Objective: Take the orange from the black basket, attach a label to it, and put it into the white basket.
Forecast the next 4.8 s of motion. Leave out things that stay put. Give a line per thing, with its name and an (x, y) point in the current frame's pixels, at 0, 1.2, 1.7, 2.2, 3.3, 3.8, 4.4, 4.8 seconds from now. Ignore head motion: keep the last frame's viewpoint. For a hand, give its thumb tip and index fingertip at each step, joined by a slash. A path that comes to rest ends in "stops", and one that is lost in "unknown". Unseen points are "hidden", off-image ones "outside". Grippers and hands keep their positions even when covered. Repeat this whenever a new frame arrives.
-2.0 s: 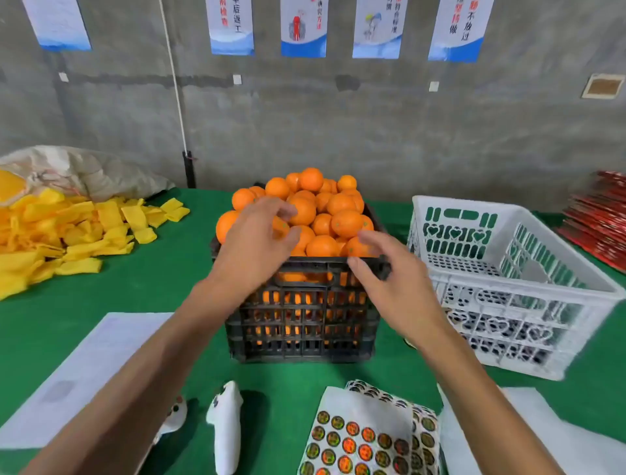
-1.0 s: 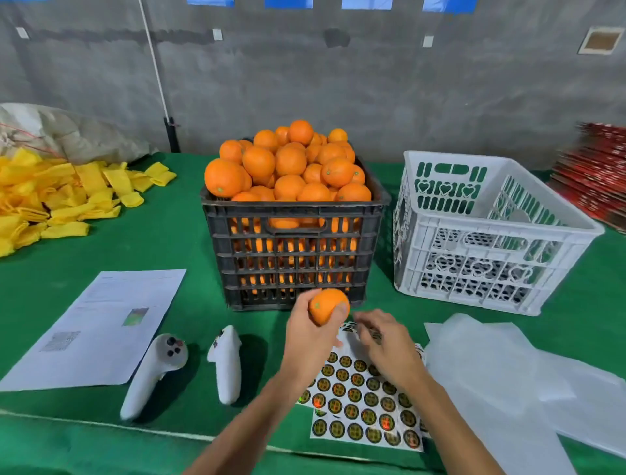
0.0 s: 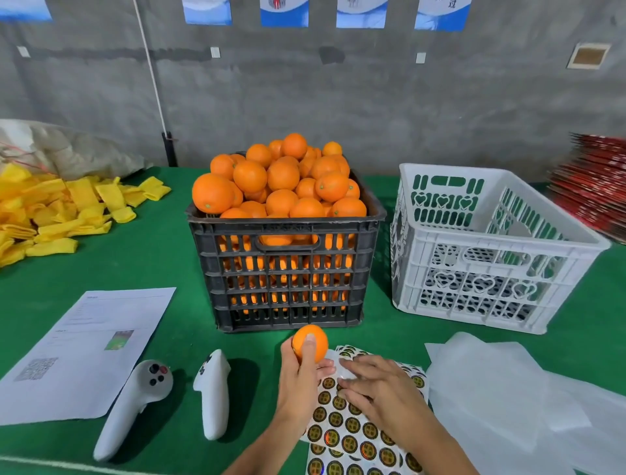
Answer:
orange: (310, 343) (301, 338) (303, 339) (324, 326) hidden hidden (460, 236) (460, 236)
orange: (332, 186) (332, 186) (332, 186) (332, 186) (353, 176) (340, 295) (338, 352) (335, 354)
white plastic basket: (487, 247) (487, 247) (487, 247) (487, 247) (487, 247) (474, 250) stops
sheet of round holographic labels: (350, 406) (349, 408) (349, 412) (350, 405) (350, 405) (350, 405) (360, 420) (362, 420)
left hand: (307, 336)/(308, 337) (301, 333)/(303, 334) (305, 334)/(305, 336) (328, 321)/(333, 316) (370, 179)/(360, 148) (356, 305)/(352, 274) (333, 341)/(333, 331) (327, 340)/(330, 331)
right hand: (338, 394)/(333, 379) (334, 400)/(336, 361) (340, 385)/(334, 374) (354, 315)/(341, 321) (408, 236)/(426, 223) (419, 242)/(429, 241) (358, 425)/(348, 376) (354, 417)/(346, 383)

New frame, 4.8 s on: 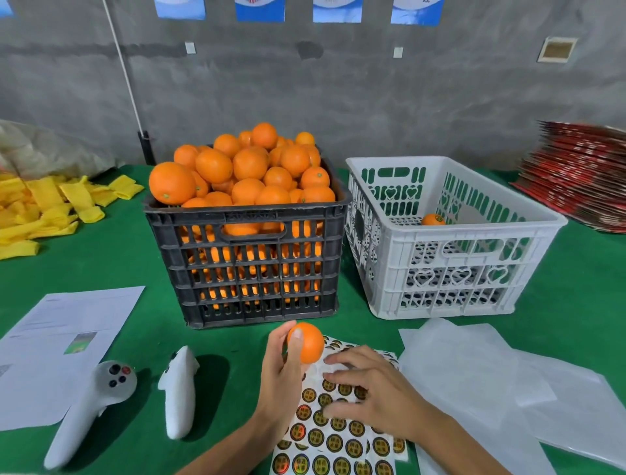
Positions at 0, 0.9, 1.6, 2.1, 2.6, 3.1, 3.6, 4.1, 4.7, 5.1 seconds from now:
orange: (305, 343) (308, 349) (323, 284) (378, 267) (429, 250) stops
orange: (272, 197) (272, 197) (272, 197) (287, 191) (297, 214) (309, 338) (316, 345) (325, 332) (405, 186) hidden
orange: (318, 196) (318, 196) (318, 196) (318, 196) (318, 196) (318, 196) (318, 196) (318, 196) (318, 184) (319, 176)
sheet of round holographic labels: (331, 406) (329, 408) (333, 372) (333, 372) (333, 372) (333, 372) (326, 403) stops
left hand: (296, 329)/(300, 320) (297, 333)/(299, 321) (324, 265)/(324, 254) (296, 181)/(279, 177) (319, 228)/(298, 191) (315, 333)/(305, 329) (329, 348)/(312, 328) (337, 336)/(322, 312) (348, 161)/(343, 156) (333, 188)/(313, 170)
right hand: (324, 404)/(318, 372) (322, 380)/(317, 383) (354, 275)/(340, 263) (397, 191)/(405, 170) (344, 263)/(335, 252) (346, 416)/(337, 368) (336, 386)/(334, 386) (348, 313)/(341, 313) (399, 195)/(413, 170) (391, 231)/(386, 216)

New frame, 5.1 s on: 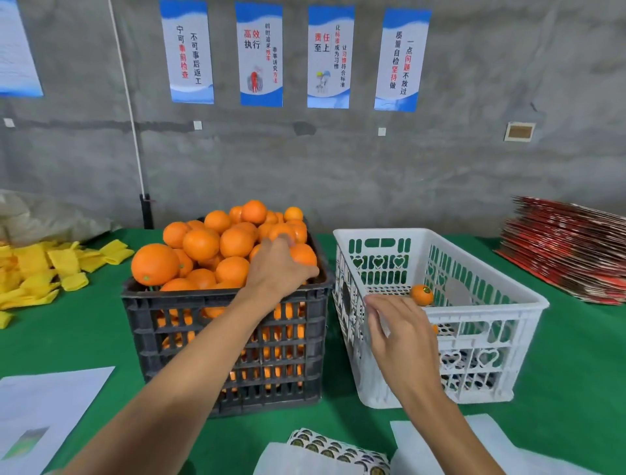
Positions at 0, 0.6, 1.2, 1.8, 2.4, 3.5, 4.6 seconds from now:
orange: (301, 258) (309, 451) (302, 449) (303, 452) (301, 422) (389, 297) (389, 297)
orange: (280, 238) (280, 238) (280, 238) (280, 238) (280, 238) (322, 252) (275, 401)
sheet of round holographic labels: (308, 462) outside outside outside outside hidden outside
left hand: (316, 268)/(297, 250) (328, 474)/(310, 422) (322, 468)/(295, 424) (325, 472)/(297, 423) (314, 450)/(308, 392) (345, 265)/(321, 227) (280, 396)/(282, 390)
right hand: (374, 316)/(368, 300) outside/(338, 466) outside (344, 441)/(339, 445) (294, 453)/(307, 410) (334, 320)/(352, 278) outside/(284, 456)

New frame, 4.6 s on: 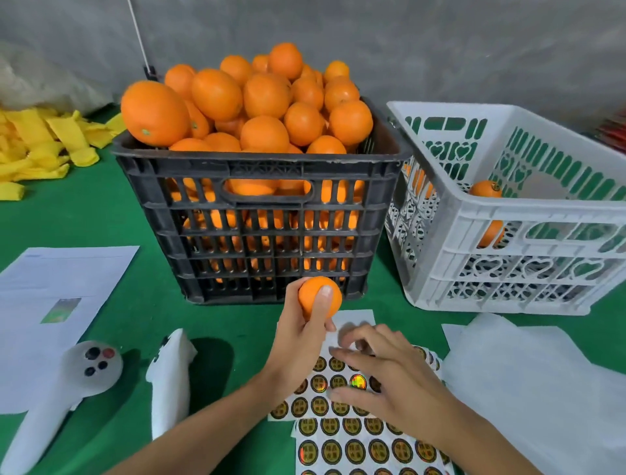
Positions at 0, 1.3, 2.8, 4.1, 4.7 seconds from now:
orange: (320, 297) (442, 176) hidden hidden hidden
orange: (350, 121) (350, 121) (318, 323) (328, 305) (438, 173)
sheet of round holographic labels: (323, 370) (340, 334) (330, 377) (356, 337) (356, 337)
left hand: (326, 292)/(325, 285) (434, 179)/(420, 144) (341, 327)/(324, 302) (343, 298)/(342, 288) (370, 85)/(373, 64)
right hand: (330, 392)/(327, 348) (415, 214)/(456, 171) (350, 395)/(347, 350) (356, 289)/(350, 300) (476, 161)/(495, 130)

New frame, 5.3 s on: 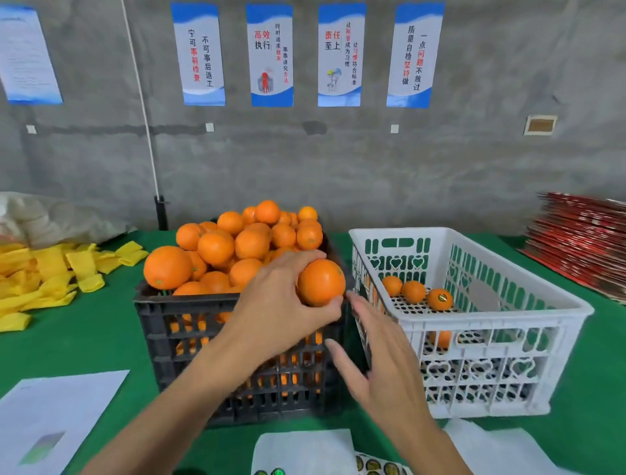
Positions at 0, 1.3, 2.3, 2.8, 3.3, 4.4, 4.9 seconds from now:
orange: (321, 282) (259, 436) (342, 316) (444, 307) hidden hidden hidden
orange: hidden hidden hidden (289, 257) (288, 375) (262, 445) (275, 442)
sheet of round holographic labels: (303, 455) outside hidden hidden outside outside outside
left hand: (342, 302)/(332, 253) (265, 432)/(255, 410) (334, 340)/(331, 284) (292, 266)/(295, 245) (296, 398)/(284, 349) (261, 445)/(255, 419) (273, 439)/(269, 414)
right hand: (332, 341)/(349, 294) (286, 469)/(279, 471) (322, 347)/(353, 300) (388, 319)/(379, 302) (310, 403)/(301, 397) outside (307, 414)/(317, 430)

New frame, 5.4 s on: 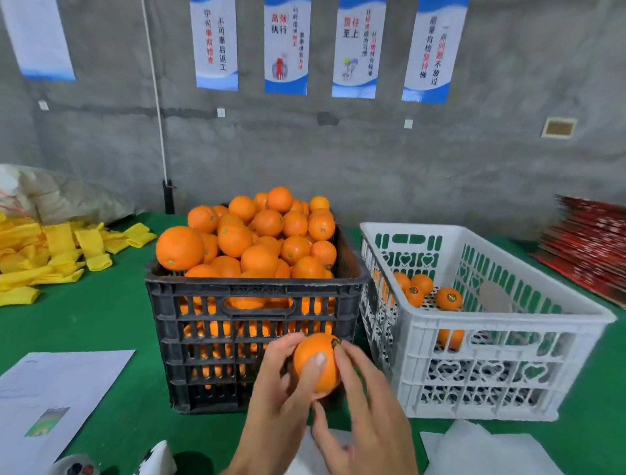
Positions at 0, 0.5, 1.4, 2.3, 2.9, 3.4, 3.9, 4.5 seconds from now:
orange: (308, 268) (319, 267) (279, 393) (273, 429) (338, 343) (438, 277) hidden hidden
orange: hidden hidden (296, 248) (296, 248) (296, 248) (303, 245) (286, 257) (258, 416)
sheet of round holographic labels: (318, 452) (318, 452) (318, 452) outside (346, 453) (346, 453) (346, 453) outside
left hand: (323, 354)/(311, 335) (327, 245)/(321, 231) (295, 421)/(279, 362) (285, 453)/(270, 397) (346, 369)/(340, 307) (303, 251)/(298, 237) (306, 267)/(295, 228) (248, 405)/(254, 394)
right hand: (312, 410)/(329, 351) (401, 285)/(399, 277) (306, 405)/(298, 379) (295, 452)/(293, 462) (329, 372)/(355, 326) (437, 288)/(438, 270) (347, 333)/(341, 315) outside/(276, 420)

